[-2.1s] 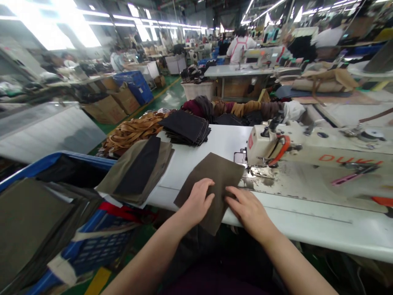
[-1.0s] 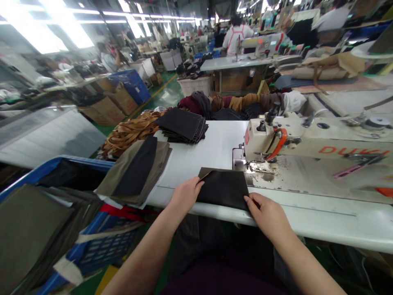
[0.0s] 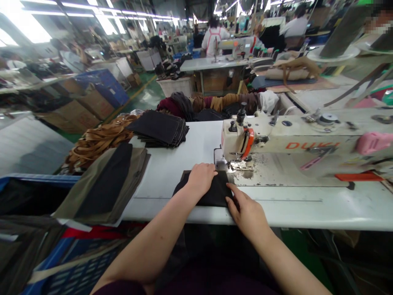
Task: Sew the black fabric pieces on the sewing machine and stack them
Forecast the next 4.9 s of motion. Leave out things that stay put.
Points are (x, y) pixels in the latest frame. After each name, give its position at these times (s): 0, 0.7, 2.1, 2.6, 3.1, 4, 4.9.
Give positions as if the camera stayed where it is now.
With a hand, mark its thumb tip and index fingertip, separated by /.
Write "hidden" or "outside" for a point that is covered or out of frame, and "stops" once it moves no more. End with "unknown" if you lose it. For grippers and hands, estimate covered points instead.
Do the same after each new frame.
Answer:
black fabric piece with olive backing: (208, 188) (208, 188) (205, 180) (205, 179) (205, 172) (205, 154) (206, 152)
left hand: (215, 173)/(213, 172) (216, 172)/(212, 171) (226, 181)/(233, 173) (225, 180)/(232, 172) (223, 190)/(231, 183) (220, 177)/(229, 170) (213, 157)/(219, 154)
right hand: (230, 198)/(228, 185) (229, 196)/(227, 185) (235, 192)/(233, 182) (236, 192)/(234, 182) (236, 191)/(233, 182) (236, 185)/(232, 170) (237, 185)/(234, 171)

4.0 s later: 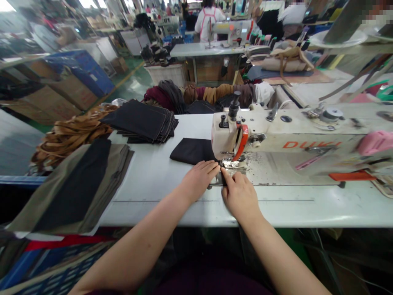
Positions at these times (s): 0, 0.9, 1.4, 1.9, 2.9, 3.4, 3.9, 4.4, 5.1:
black fabric piece with olive backing: (195, 152) (196, 149) (192, 151) (191, 186) (193, 189) (193, 191) (196, 189) stops
left hand: (211, 176)/(221, 168) (204, 155)/(211, 151) (189, 157)/(200, 149) (189, 178)/(183, 177) (183, 191)/(179, 171) (216, 190)/(222, 177) (221, 186)/(225, 173) (221, 184)/(225, 171) (219, 182)/(224, 170)
right hand: (228, 185)/(224, 169) (229, 185)/(226, 170) (229, 186)/(226, 171) (235, 184)/(231, 178) (218, 193)/(223, 197) (223, 197)/(231, 194) (226, 193)/(233, 191) stops

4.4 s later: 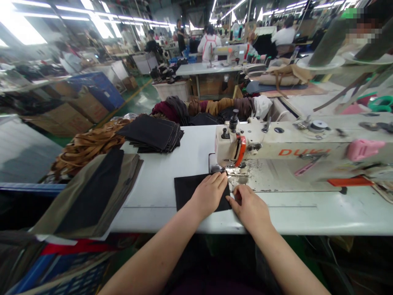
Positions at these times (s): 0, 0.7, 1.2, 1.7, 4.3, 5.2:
black fabric piece with olive backing: (201, 193) (201, 192) (201, 182) (202, 169) (150, 130) (150, 130)
left hand: (224, 190)/(228, 178) (222, 189)/(227, 177) (220, 204)/(227, 195) (216, 188)/(225, 181) (142, 154)/(136, 151) (99, 190)/(101, 188)

